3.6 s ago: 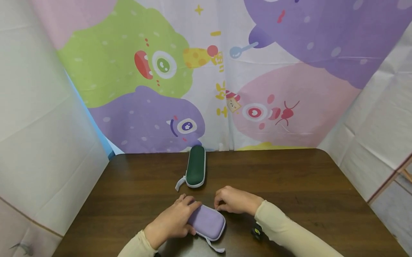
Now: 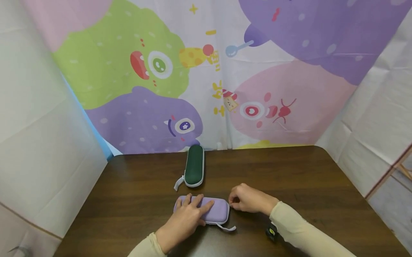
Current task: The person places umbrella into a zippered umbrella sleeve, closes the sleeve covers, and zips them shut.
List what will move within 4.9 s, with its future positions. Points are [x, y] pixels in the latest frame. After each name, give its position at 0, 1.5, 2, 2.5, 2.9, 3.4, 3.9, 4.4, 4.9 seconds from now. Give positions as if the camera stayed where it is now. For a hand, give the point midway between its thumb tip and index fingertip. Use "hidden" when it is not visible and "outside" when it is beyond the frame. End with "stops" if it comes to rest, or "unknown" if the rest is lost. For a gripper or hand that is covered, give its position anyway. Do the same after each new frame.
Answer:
purple zippered umbrella case: [202, 211] [204, 208] [208, 205] stops
right hand: [228, 202] [230, 204] [230, 194] [230, 191] [231, 192] [234, 196] [235, 200] [233, 203] [232, 205]

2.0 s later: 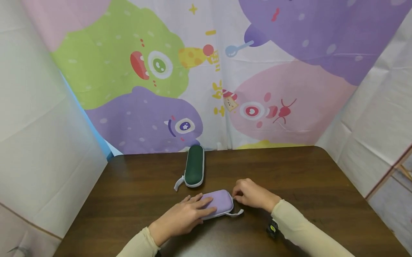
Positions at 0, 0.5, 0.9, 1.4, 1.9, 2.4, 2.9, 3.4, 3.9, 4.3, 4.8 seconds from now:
left hand: [208, 210] [209, 209] [209, 209] [209, 209] [209, 209] [209, 209] [209, 209] [209, 209] [208, 208] [194, 211] [188, 213]
right hand: [230, 194] [230, 191] [231, 192] [234, 196] [235, 200] [233, 203] [232, 205] [228, 207] [229, 209] [227, 191] [214, 187]

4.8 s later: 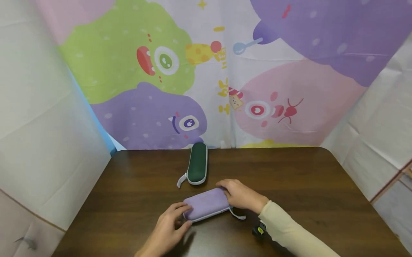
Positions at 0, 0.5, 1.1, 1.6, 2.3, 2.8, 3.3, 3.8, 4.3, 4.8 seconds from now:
purple zippered umbrella case: [208, 205] [214, 206] [229, 211] [232, 212] [235, 205] [236, 196] [233, 186] [229, 178] [227, 170] [226, 166]
left hand: [191, 210] [194, 207] [209, 201] [217, 198] [224, 188] [228, 182] [228, 172] [225, 164] [222, 157] [220, 153]
right hand: [217, 185] [224, 191] [238, 204] [241, 214] [243, 212] [240, 205] [235, 195] [230, 187] [227, 179] [225, 174]

